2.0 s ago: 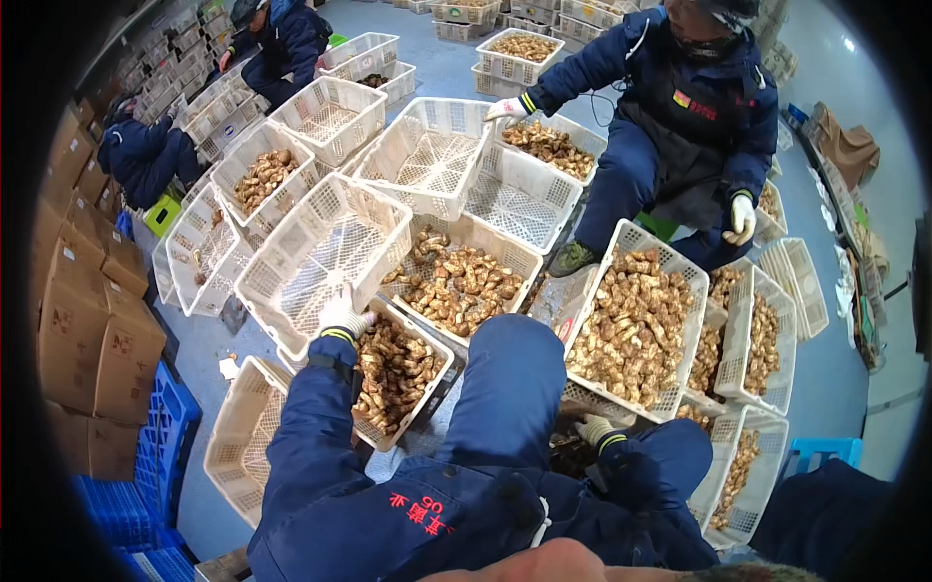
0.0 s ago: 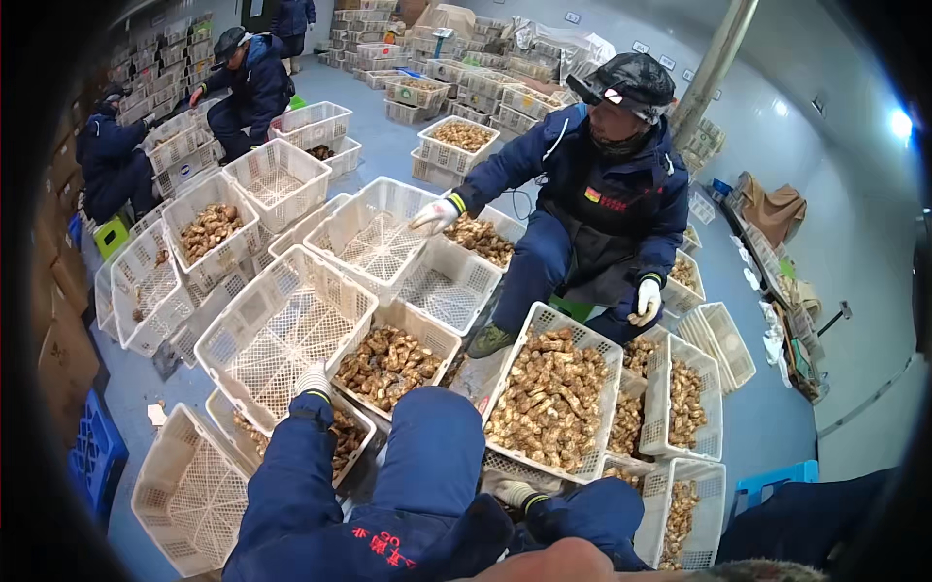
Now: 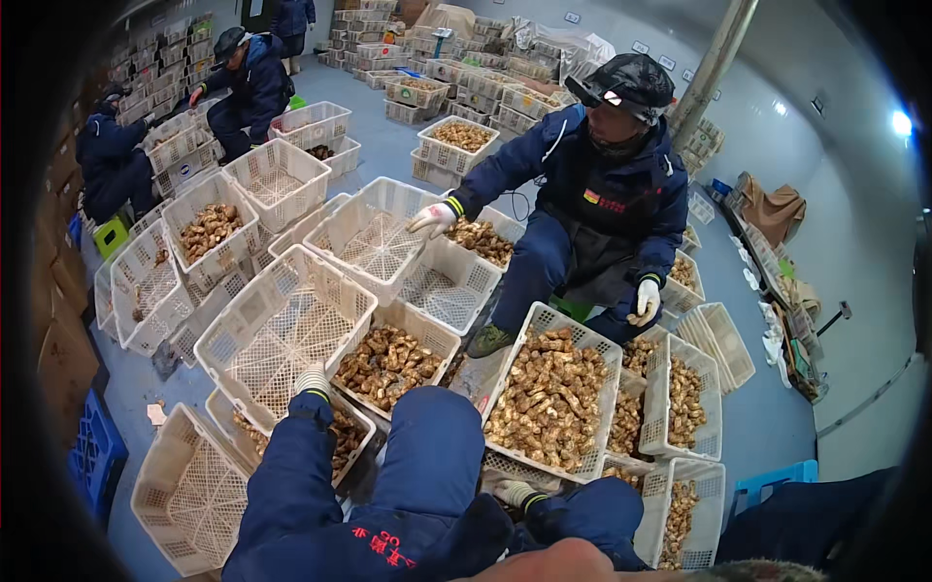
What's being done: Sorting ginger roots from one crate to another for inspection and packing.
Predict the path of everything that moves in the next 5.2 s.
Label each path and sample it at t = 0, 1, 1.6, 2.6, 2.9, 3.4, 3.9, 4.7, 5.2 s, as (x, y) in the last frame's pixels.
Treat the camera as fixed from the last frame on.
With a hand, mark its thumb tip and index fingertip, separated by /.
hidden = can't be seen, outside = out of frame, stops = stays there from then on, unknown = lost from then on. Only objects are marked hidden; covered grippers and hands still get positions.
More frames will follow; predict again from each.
empty white plastic crate: (285, 332) (260, 339) (290, 336) (314, 340) stops
brown ginger root: hidden hidden hidden hidden hidden hidden (563, 431) (519, 428) (520, 427)
left hand: (304, 367)/(307, 367) (305, 390)/(291, 366) (337, 340)/(322, 323) (493, 419)/(484, 396) (487, 426)/(480, 407) (500, 432)/(494, 417) (503, 424)/(500, 416) (487, 401)/(492, 407) (497, 411)/(495, 412)
right hand: (483, 491)/(481, 485) (476, 482)/(472, 476) (470, 469)/(468, 464) (573, 422)/(578, 413) (570, 417)/(578, 406) (552, 412)/(565, 407) (538, 425)/(557, 408) (491, 441)/(503, 404) (516, 397)/(517, 386)

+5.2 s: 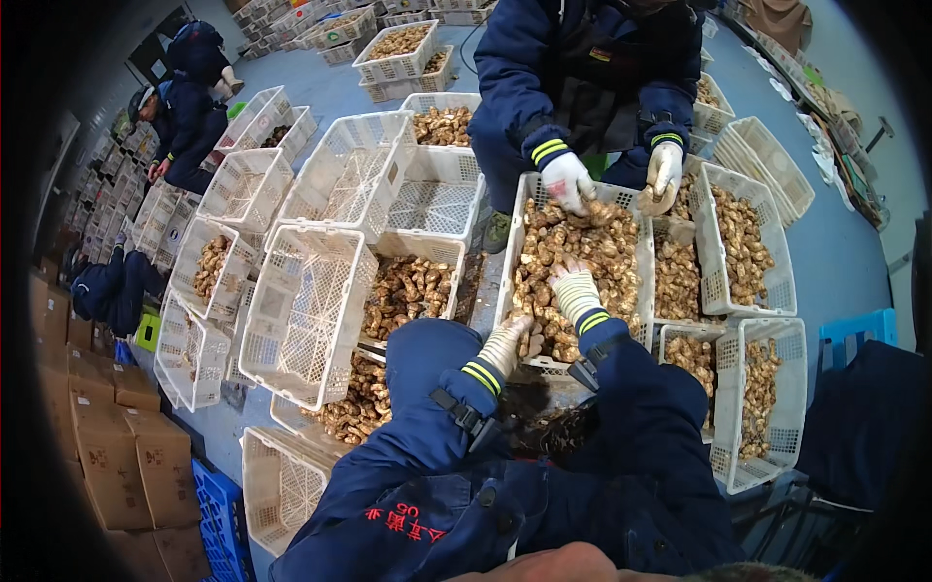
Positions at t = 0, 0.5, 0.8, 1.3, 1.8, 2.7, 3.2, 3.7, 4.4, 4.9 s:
brown ginger root: (526, 340) (518, 335) (427, 297) (304, 325) (328, 324) stops
brown ginger root: hidden hidden hidden hidden (585, 305) (561, 325) (558, 321) (558, 326) (553, 309) (566, 316)
left hand: (529, 314)/(531, 312) (522, 309)/(524, 312) (408, 273)/(417, 276) (299, 316)/(310, 314) (445, 266)/(452, 257) (554, 316)/(567, 317) (548, 310)/(554, 313) (553, 322)/(556, 316) (544, 316)/(545, 311) (543, 317)/(545, 310)
right hand: (558, 287)/(557, 274) (558, 283)/(558, 276) (558, 290)/(559, 286) (563, 304)/(565, 298) (581, 308)/(591, 289) (563, 328)/(559, 317) (585, 315)/(574, 324) (575, 317)/(569, 302) (572, 320)/(555, 328) (589, 309)/(574, 327)

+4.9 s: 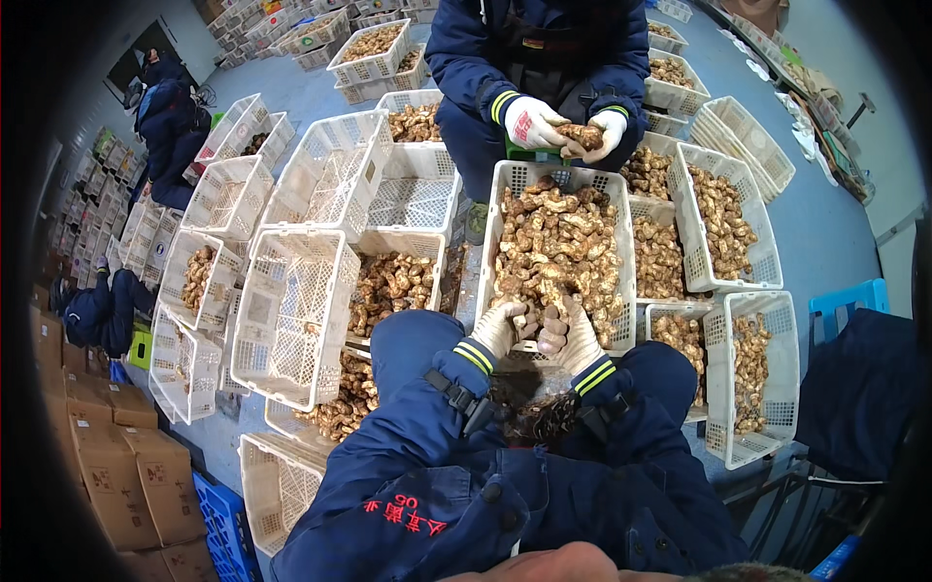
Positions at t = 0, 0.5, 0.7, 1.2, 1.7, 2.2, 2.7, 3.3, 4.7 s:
brown ginger root: (549, 300) (523, 299) (545, 298) (472, 265) hidden hidden hidden hidden hidden
brown ginger root: hidden hidden hidden hidden hidden (551, 269) (535, 307) (541, 309) (542, 304)
left hand: (527, 302)/(529, 296) (531, 304)/(524, 288) (535, 306)/(539, 303) (464, 274)/(469, 275) (463, 269)/(473, 268) (499, 281)/(500, 277) (529, 293)/(532, 272) (522, 284)/(529, 284) (520, 288)/(520, 284)
right hand: (572, 292)/(557, 310) (566, 294)/(545, 306) (561, 299)/(546, 317) (535, 319)/(524, 333) (552, 288)/(559, 274) (552, 273)/(565, 270) (553, 306)/(541, 315) (542, 315)/(545, 300) (547, 311)/(549, 300)

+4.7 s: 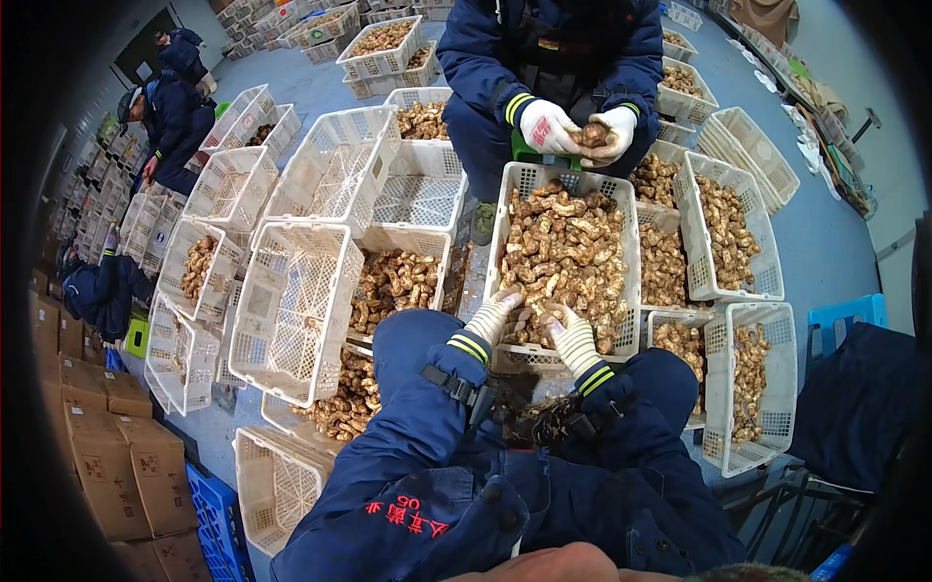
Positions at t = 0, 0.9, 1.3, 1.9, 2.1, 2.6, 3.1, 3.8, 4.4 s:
brown ginger root: (542, 307) (533, 304) (410, 273) hidden hidden hidden hidden hidden hidden
brown ginger root: hidden hidden hidden hidden (532, 306) (488, 292) (470, 292) (485, 288) (483, 287)
left hand: (519, 291)/(519, 286) (515, 289)/(515, 282) (384, 268)/(393, 254) (429, 292)/(420, 267) (520, 311)/(514, 290) (508, 296)/(513, 298) (486, 291)/(490, 294) (497, 293)/(494, 288) (495, 293)/(492, 288)
right hand: (546, 314)/(548, 303) (554, 307)/(555, 300) (552, 312)/(553, 307) (539, 322)/(543, 304) (540, 293)/(548, 283) (546, 299)/(548, 295) (504, 338)/(510, 324) (508, 328)/(519, 317) (502, 327)/(518, 313)

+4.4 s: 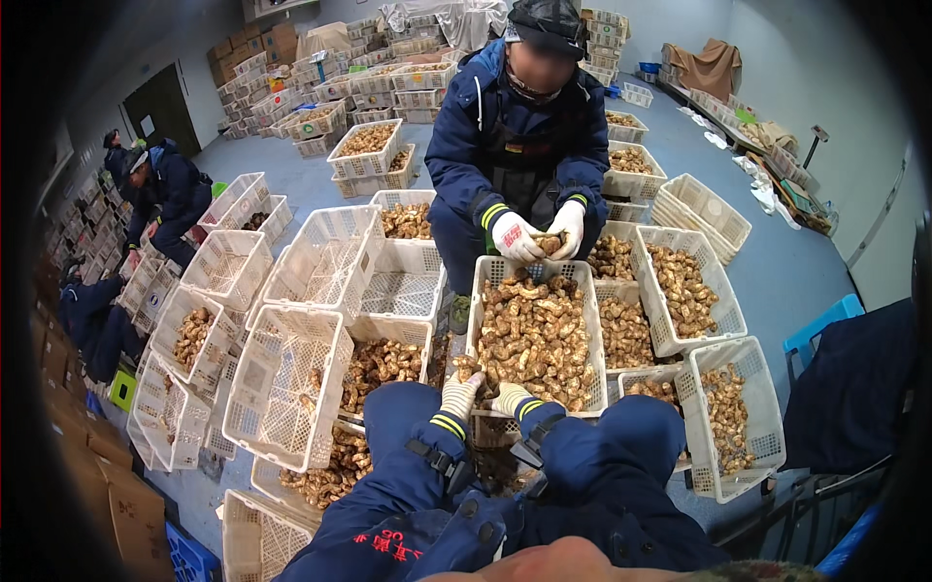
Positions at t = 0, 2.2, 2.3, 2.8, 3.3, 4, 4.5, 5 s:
brown ginger root: (466, 365) (464, 360) (461, 360) (452, 357) (458, 356) (473, 361) (489, 374) (504, 379)
brown ginger root: hidden (498, 362) (496, 358) (490, 362) (493, 367) (555, 379) hidden hidden
left hand: (476, 369)/(474, 366) (480, 361)/(474, 358) (477, 361)/(471, 358) (468, 356)/(458, 354) (476, 355)/(472, 353) (489, 365)/(488, 359) (503, 374)/(502, 373) (511, 383)/(497, 371)
right hand: (485, 401)/(499, 389) (491, 362)/(496, 344) (488, 367)/(491, 350) (498, 362)/(490, 348) (491, 373)/(492, 349) (557, 373)/(548, 372) (599, 332)/(586, 332) (537, 378)/(534, 371)

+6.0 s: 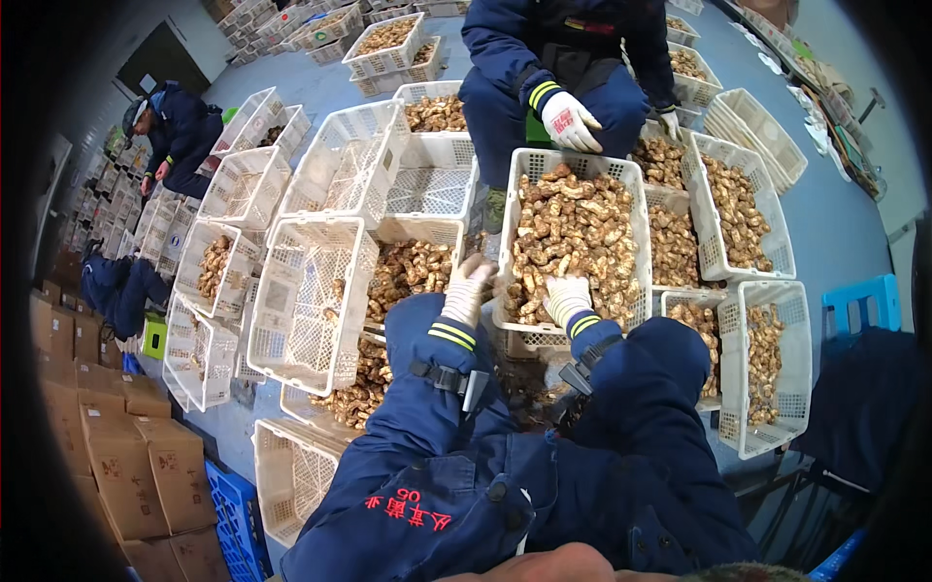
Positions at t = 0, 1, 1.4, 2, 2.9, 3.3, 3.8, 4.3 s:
brown ginger root: hidden (528, 275) (478, 244) hidden hidden hidden hidden hidden
brown ginger root: hidden hidden hidden (542, 278) (533, 280) (513, 272) (495, 272) (499, 272)
left hand: (487, 262)/(484, 251) (521, 288)/(521, 284) (473, 247)/(476, 243) (533, 287)/(533, 268) (545, 299)/(537, 250) (489, 249)/(506, 246) (509, 265)/(494, 248) (508, 259)/(501, 248)
right hand: (545, 294)/(550, 278) (539, 281)/(538, 250) (562, 304)/(560, 287) (548, 274)/(549, 286) (555, 259)/(541, 270) (572, 298)/(582, 295) (558, 314)/(574, 298) (565, 273)/(555, 266)

